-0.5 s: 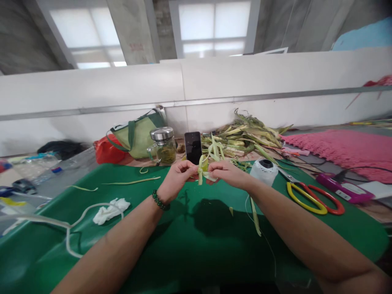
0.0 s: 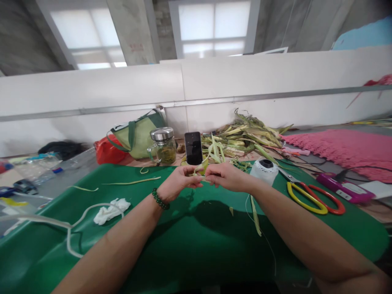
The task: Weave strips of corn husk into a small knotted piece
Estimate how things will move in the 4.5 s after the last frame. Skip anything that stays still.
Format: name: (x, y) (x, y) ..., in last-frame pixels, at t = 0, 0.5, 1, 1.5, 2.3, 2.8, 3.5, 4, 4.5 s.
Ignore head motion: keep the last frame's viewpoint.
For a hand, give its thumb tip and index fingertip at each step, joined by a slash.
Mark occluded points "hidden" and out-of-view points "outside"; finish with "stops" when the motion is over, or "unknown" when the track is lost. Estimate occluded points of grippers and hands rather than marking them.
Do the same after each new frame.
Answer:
knotted pale green corn husk piece: (201, 171) (202, 178) (197, 174) (200, 180) (198, 177) (200, 178) (198, 171) (198, 172) (198, 178)
left hand: (207, 179)/(204, 171) (207, 175)/(202, 179) (200, 162)/(203, 167) (209, 178)/(208, 181) (209, 181)/(202, 182) (211, 185)/(207, 190) (210, 179)/(204, 179) (205, 181)/(200, 186) (209, 179)/(205, 187)
right hand: (205, 178)/(209, 183) (208, 174)/(212, 177) (196, 170)/(200, 177) (201, 173)/(207, 177) (204, 175)/(218, 184) (203, 173)/(217, 185) (197, 180)/(204, 189) (208, 181)/(216, 188) (203, 174)/(213, 184)

